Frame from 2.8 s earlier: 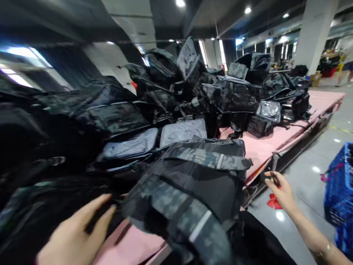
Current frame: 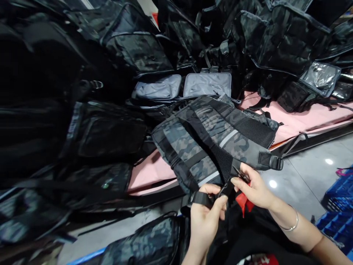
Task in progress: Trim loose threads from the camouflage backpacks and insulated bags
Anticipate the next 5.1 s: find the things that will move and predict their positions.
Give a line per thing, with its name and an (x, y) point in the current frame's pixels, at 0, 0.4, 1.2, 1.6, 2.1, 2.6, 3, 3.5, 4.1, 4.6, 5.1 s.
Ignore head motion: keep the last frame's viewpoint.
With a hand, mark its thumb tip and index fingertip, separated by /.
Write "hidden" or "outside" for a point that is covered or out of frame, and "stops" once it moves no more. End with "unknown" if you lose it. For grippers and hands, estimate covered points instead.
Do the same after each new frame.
camouflage backpack: (210, 147) (214, 145) (208, 146) (207, 143) (209, 144) (208, 144) (208, 144) (208, 144) (208, 142) (206, 138) (205, 136)
thread snips with red ribbon: (243, 177) (257, 168) (240, 201) (249, 182) (248, 189) (243, 191) (241, 190) (237, 198) (249, 172) (246, 165) (248, 161)
left hand: (224, 193)/(219, 195) (209, 191)/(204, 170) (215, 196)/(215, 175) (221, 202)/(224, 196) (219, 197)/(218, 190) (219, 199)/(217, 190) (219, 199)/(216, 190) (226, 201)/(231, 202) (218, 186)/(220, 181) (227, 176)/(229, 173) (226, 172)/(230, 174)
right hand: (232, 179)/(236, 183) (248, 166)/(250, 170) (225, 206)/(232, 206) (236, 189)/(240, 191) (245, 193)/(240, 184) (242, 195)/(237, 189) (240, 195)/(235, 189) (234, 190)/(228, 194) (245, 175)/(240, 166) (248, 168)/(244, 162) (248, 164)/(243, 158)

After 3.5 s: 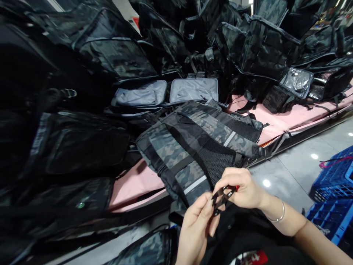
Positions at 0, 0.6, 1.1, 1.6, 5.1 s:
camouflage backpack: (196, 149) (194, 146) (192, 141) (192, 138) (165, 149)
thread snips with red ribbon: (223, 197) (233, 171) (232, 165) (233, 162) hidden
left hand: (214, 202)/(219, 202) (206, 188)/(209, 183) (214, 178)/(216, 175) (213, 174)/(218, 176) (157, 187)/(165, 185)
right hand: (221, 190)/(215, 194) (230, 175)/(225, 167) (233, 168)/(229, 163) (233, 164)/(229, 159) unknown

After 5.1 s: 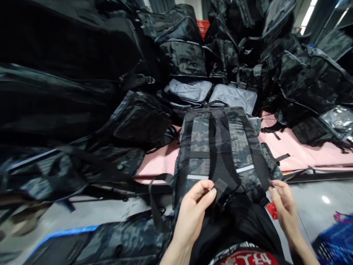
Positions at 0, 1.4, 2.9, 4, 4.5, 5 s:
camouflage backpack: (220, 156) (230, 152) (230, 152) (229, 152) (231, 152) (259, 146)
thread snips with red ribbon: hidden (255, 186) (254, 196) (260, 198) (260, 201) (292, 194)
left hand: (213, 190)/(211, 187) (234, 193)/(231, 197) (235, 200)/(232, 197) (234, 198)/(231, 195) (236, 199)/(229, 196) (268, 169)/(262, 161)

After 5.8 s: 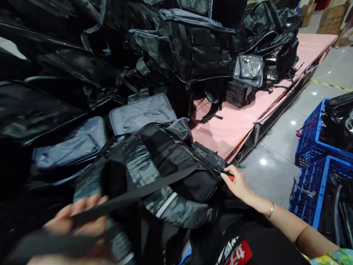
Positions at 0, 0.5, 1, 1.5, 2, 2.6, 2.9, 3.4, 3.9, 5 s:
camouflage backpack: (134, 194) (132, 195) (121, 213) (119, 215) (109, 221) (121, 213) (114, 219) (122, 214) (124, 206) (133, 192)
thread snips with red ribbon: (226, 174) (227, 179) (202, 214) (201, 219) (202, 207) (200, 200) (200, 213) (202, 212) (209, 205) (223, 176)
right hand: (223, 176)/(225, 174) (222, 180)/(223, 175) (199, 223)/(198, 212) (197, 226)/(196, 217) (194, 226)/(193, 208) (195, 211)/(196, 202) (196, 224)/(196, 211) (197, 222)/(196, 211) (205, 209)/(205, 202) (219, 173)/(221, 173)

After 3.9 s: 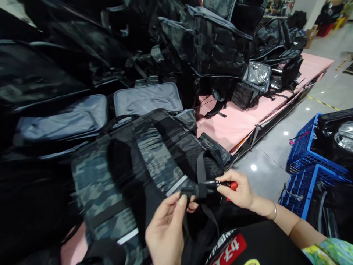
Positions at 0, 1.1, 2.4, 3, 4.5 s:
camouflage backpack: (146, 173) (150, 164) (143, 186) (144, 188) (154, 193)
thread snips with red ribbon: (222, 184) (229, 166) (222, 191) (223, 187) (221, 208)
left hand: (184, 197)/(180, 192) (194, 199)/(194, 185) outside (155, 255)/(155, 245) unknown
right hand: (218, 187)/(218, 181) (226, 162)/(226, 163) (215, 197)/(218, 200) (216, 197)/(220, 192) (216, 217)/(217, 214)

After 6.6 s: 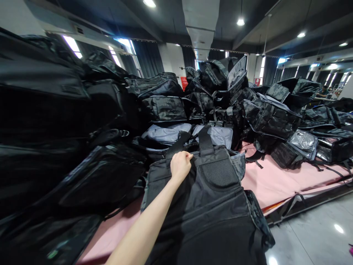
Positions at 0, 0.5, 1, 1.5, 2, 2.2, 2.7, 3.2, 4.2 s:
camouflage backpack: (201, 210) (202, 211) (199, 210) (197, 209) (196, 207) (197, 204) (198, 200) stops
thread snips with red ribbon: hidden hidden hidden (200, 161) (202, 162) (223, 162) (227, 164) stops
left hand: (189, 155)/(189, 158) (190, 157)/(191, 156) (190, 156)/(190, 159) (189, 155)/(189, 158) (189, 153)/(189, 156) (193, 152)/(195, 150) (216, 152)/(216, 154) (202, 147)/(202, 148) (205, 150)/(204, 149)

